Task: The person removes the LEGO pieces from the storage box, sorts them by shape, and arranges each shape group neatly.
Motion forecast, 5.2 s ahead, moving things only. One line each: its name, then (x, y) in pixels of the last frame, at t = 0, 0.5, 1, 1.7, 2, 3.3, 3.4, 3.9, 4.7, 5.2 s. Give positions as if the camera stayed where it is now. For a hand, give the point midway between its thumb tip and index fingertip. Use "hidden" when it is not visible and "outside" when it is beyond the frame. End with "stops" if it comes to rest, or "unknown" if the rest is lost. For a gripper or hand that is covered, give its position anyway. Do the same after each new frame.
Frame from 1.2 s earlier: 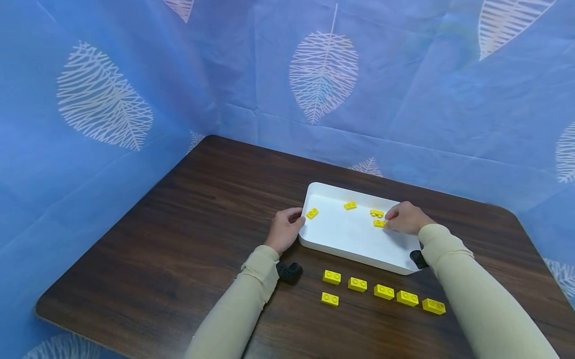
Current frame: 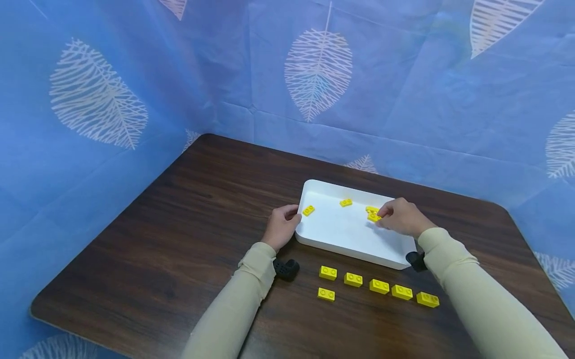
flat yellow LEGO piece: (374, 217) (373, 234) (364, 274) (354, 300) stops
right hand: (383, 223) (383, 240) (374, 282) (364, 307) (364, 307) (376, 215) (373, 209) (359, 202) (350, 206) (352, 209)

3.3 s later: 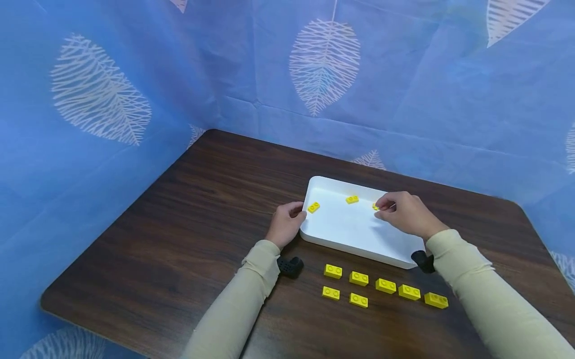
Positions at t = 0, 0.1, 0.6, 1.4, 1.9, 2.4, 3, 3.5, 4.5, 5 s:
flat yellow LEGO piece: (352, 199) (352, 199) (352, 199) (349, 201) (350, 203) (374, 210) (404, 251) (391, 294) (386, 307) (386, 307)
right hand: (384, 212) (380, 207) (366, 200) (357, 204) (358, 206) (383, 216) (413, 258) (400, 300) (402, 292) (400, 244)

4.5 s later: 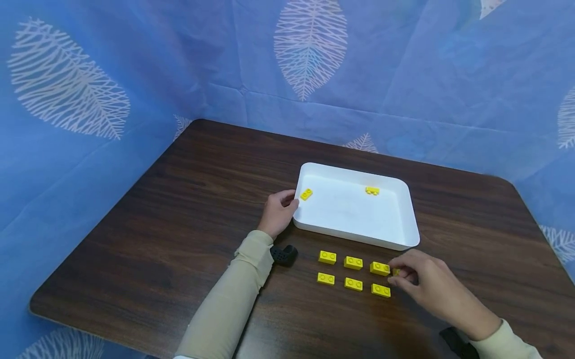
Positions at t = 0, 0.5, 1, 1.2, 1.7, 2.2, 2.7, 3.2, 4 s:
flat yellow LEGO piece: (306, 194) (306, 194) (306, 194) (306, 194) (306, 194) (305, 195) (303, 196) (307, 196) (351, 204)
right hand: (396, 277) (393, 229) (360, 210) (347, 202) (326, 187) (316, 191) (311, 196) (317, 197) (364, 207)

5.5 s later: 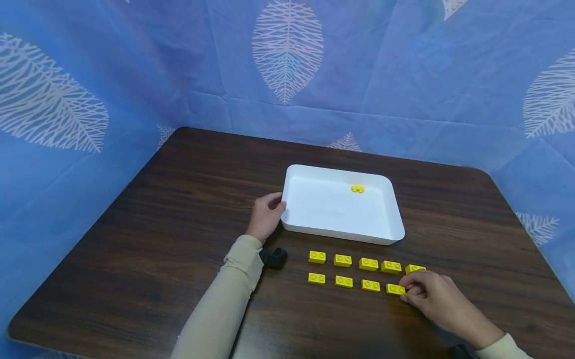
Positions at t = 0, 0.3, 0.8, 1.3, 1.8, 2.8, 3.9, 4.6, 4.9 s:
right hand: (407, 294) (407, 294) (415, 268) (397, 221) (376, 197) (363, 191) stops

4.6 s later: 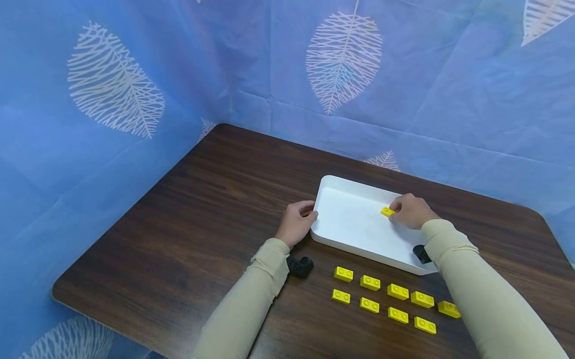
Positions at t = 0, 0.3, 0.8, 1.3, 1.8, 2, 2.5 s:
flat yellow LEGO piece: (388, 211) (393, 211) (409, 223) (433, 246) (470, 285) (471, 302) (459, 333)
right hand: (397, 214) (401, 214) (419, 227) (444, 253) (482, 291) (483, 309) (468, 338)

